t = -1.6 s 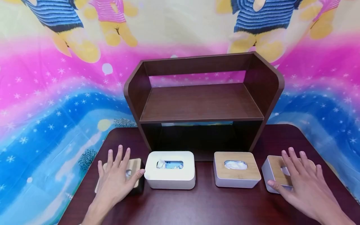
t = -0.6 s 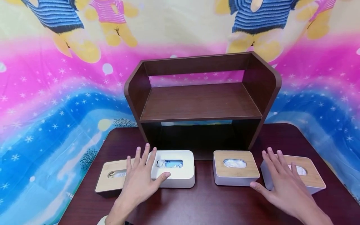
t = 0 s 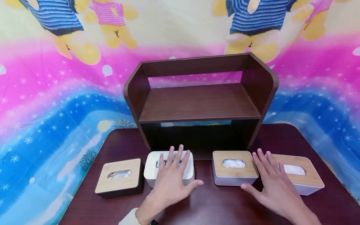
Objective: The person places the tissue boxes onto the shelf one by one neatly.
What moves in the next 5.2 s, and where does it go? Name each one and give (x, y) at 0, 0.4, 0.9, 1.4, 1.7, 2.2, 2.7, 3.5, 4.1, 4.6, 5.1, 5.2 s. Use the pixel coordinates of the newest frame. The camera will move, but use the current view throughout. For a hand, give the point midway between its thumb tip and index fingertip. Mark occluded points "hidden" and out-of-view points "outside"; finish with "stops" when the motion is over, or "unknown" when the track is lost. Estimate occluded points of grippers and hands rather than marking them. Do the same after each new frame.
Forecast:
small white tissue box with wooden lid: (234, 167) (234, 167) (234, 167) (234, 167) (234, 168) (234, 167) (230, 161) (225, 147) (223, 142) stops
left hand: (198, 165) (217, 170) (223, 168) (220, 166) (220, 170) (220, 170) (215, 164) (211, 151) (210, 145) stops
right hand: (249, 168) (245, 171) (245, 169) (253, 171) (255, 172) (254, 173) (251, 165) (246, 150) (242, 145) stops

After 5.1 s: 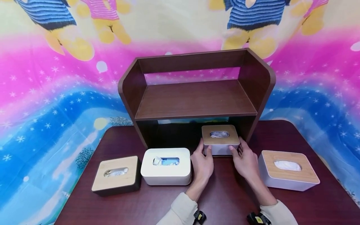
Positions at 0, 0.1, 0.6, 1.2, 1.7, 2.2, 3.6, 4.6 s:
left hand: (208, 141) (209, 142) (210, 138) (193, 145) (166, 153) (153, 159) (147, 169) (150, 171)
right hand: (238, 142) (238, 141) (236, 140) (223, 147) (207, 155) (193, 161) (189, 167) (192, 168)

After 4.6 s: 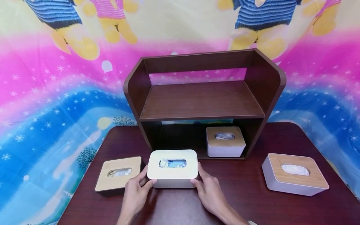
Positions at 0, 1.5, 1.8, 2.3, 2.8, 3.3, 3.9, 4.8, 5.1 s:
all-white rounded tissue box: (173, 168) (180, 147) (179, 144) (179, 141) stops
left hand: (154, 172) (161, 150) (162, 146) (162, 143) (163, 142) (163, 142) (159, 148) (115, 161) (106, 164)
right hand: (197, 170) (202, 149) (202, 145) (200, 142) (200, 141) (200, 141) (193, 150) (157, 170) (148, 173)

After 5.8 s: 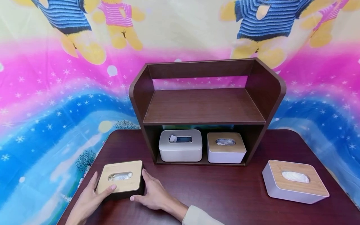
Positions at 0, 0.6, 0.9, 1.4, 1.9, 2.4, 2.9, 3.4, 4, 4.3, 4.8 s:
black tissue box with wooden lid: (120, 179) (132, 179) (137, 180) (154, 176) (170, 174) (179, 170) (184, 165) (184, 157) (180, 149) (177, 144) (175, 138)
left hand: (105, 178) (117, 183) (122, 185) (137, 183) (151, 181) (159, 179) (164, 172) (162, 163) (155, 155) (151, 148) (146, 141)
right hand: (138, 183) (150, 178) (156, 180) (173, 176) (191, 175) (202, 173) (208, 170) (209, 163) (207, 153) (205, 147) (204, 140)

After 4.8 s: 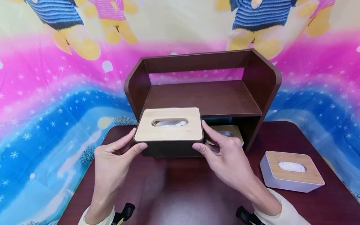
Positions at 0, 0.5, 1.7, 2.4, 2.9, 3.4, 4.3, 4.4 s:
black tissue box with wooden lid: (170, 132) (169, 124) (168, 95) stops
left hand: (142, 136) (138, 128) (144, 96) (147, 97) (147, 97) (148, 107) (186, 140) (190, 142)
right hand: (200, 134) (199, 125) (194, 92) (193, 94) (193, 95) (203, 105) (233, 143) (238, 146)

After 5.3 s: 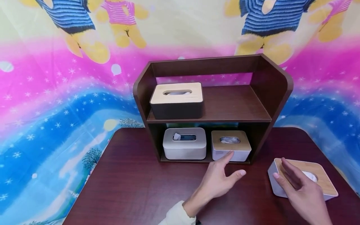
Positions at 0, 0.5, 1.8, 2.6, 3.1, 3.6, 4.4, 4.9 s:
large white tissue box with wooden lid: (301, 179) (301, 179) (302, 180) (297, 181) (292, 181) (277, 179) (244, 171) (229, 166)
left hand: (242, 161) (263, 167) (289, 178) (286, 183) (279, 180) (264, 179) (227, 171) (214, 167)
right hand: (281, 166) (303, 169) (331, 184) (327, 187) (323, 187) (308, 184) (268, 175) (252, 170)

